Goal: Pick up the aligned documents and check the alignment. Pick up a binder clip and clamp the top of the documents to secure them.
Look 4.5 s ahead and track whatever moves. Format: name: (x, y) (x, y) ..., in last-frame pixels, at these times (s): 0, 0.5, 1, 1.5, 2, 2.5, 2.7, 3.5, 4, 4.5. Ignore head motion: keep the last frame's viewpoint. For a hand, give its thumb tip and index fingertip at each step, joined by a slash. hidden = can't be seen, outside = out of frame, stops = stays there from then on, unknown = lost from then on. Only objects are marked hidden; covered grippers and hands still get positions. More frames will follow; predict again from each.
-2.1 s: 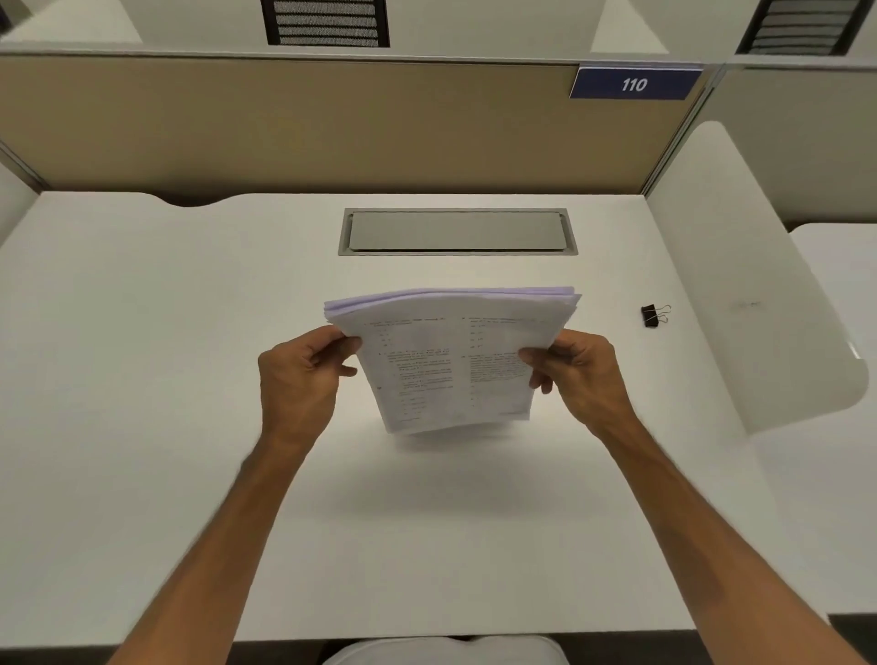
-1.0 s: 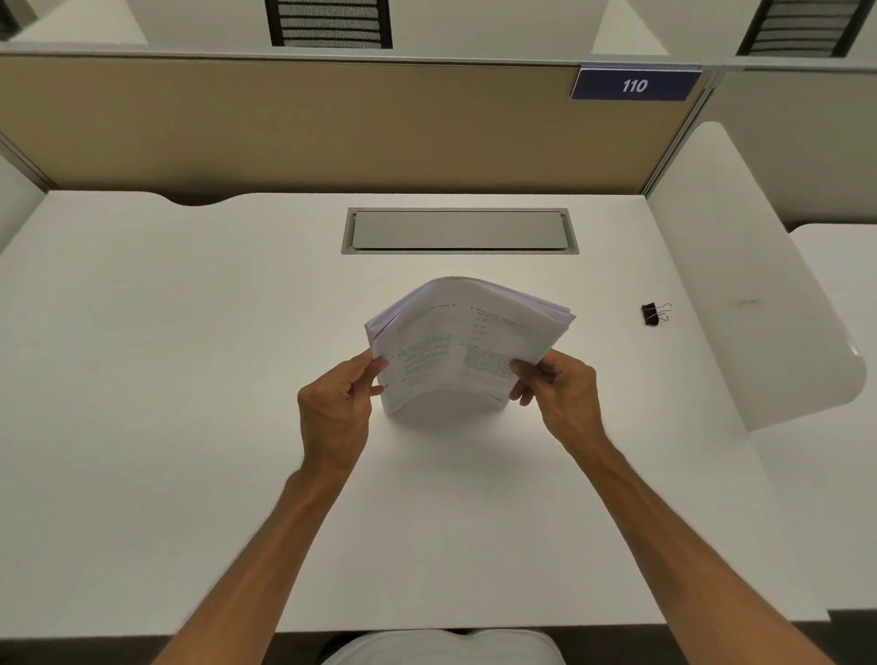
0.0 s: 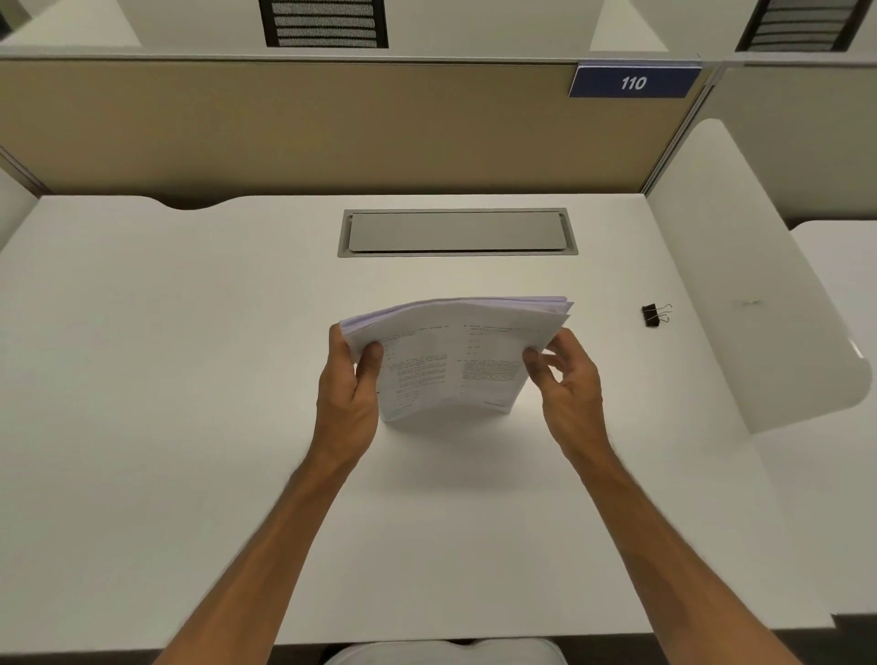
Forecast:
stack of printed papers: (454, 358) (452, 355) (452, 353) (450, 355) (451, 357) (447, 360) (448, 362) (474, 478) stops
left hand: (374, 340)/(375, 324) (369, 334)/(377, 327) (369, 333)/(380, 320) (365, 337)/(379, 323) (344, 363)/(355, 346) (354, 373)/(357, 355) (351, 371)/(357, 357) (399, 440)/(397, 443) (404, 416)/(403, 418) (400, 405)/(402, 398)
right hand: (527, 347)/(529, 327) (520, 336)/(544, 299) (510, 347)/(533, 307) (538, 336)/(528, 320) (548, 342)/(540, 322) (537, 357)/(528, 343) (538, 355)/(528, 340) (529, 424)/(525, 429) (535, 432)/(528, 431) (535, 430)/(528, 428)

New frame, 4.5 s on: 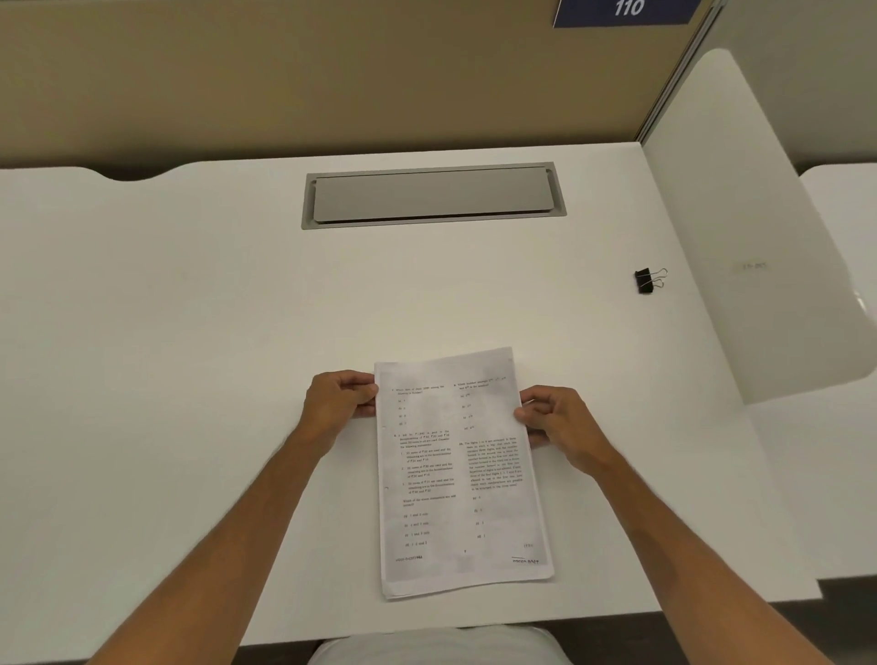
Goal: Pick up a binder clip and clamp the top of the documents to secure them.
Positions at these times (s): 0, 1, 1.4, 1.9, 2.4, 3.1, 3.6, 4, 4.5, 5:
stack of printed papers: (458, 466) (468, 456) (504, 433) (506, 431) (507, 432) (509, 434) (506, 436) (502, 428) (492, 408) (520, 411)
black binder clip: (645, 281) (645, 281) (649, 280) (633, 279) (514, 298) (472, 320) (462, 327) (455, 325) (426, 307) (452, 319)
left hand: (374, 392)/(376, 384) (401, 362)/(395, 357) (443, 335)/(441, 330) (448, 335)/(445, 332) (446, 337)/(442, 335) (449, 335)/(448, 338) (447, 340)/(442, 343) (441, 340)/(436, 335) (418, 326)/(413, 323) (449, 407)/(452, 402)
right hand: (518, 413)/(512, 410) (640, 307)/(638, 307) (666, 269)/(680, 266) (645, 272)/(644, 274) (524, 295)/(524, 272) (478, 313)/(477, 292) (466, 317)/(458, 287) (555, 310)/(586, 270) (562, 419)/(555, 411) (586, 406)/(579, 396)

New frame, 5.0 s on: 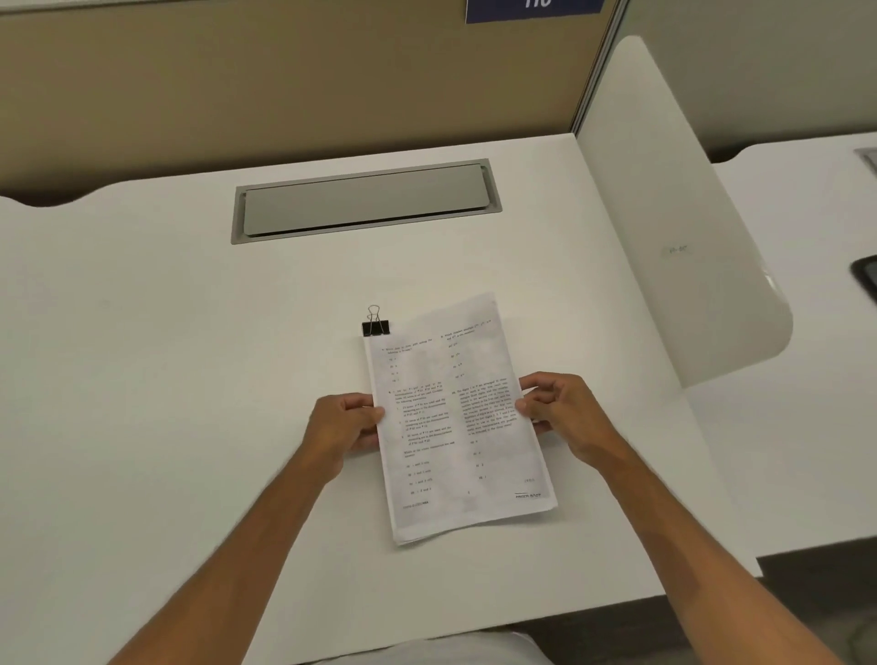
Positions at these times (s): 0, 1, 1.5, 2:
stack of printed papers: (454, 414) (557, 292) stops
black binder clip: (375, 326) (501, 211) stops
left hand: (382, 416)/(386, 411) (500, 283)/(495, 276) (508, 279)/(501, 275) (507, 266)/(489, 265)
right hand: (518, 403)/(512, 394) (627, 282)/(619, 278) (632, 278)/(631, 269) (610, 279)/(616, 267)

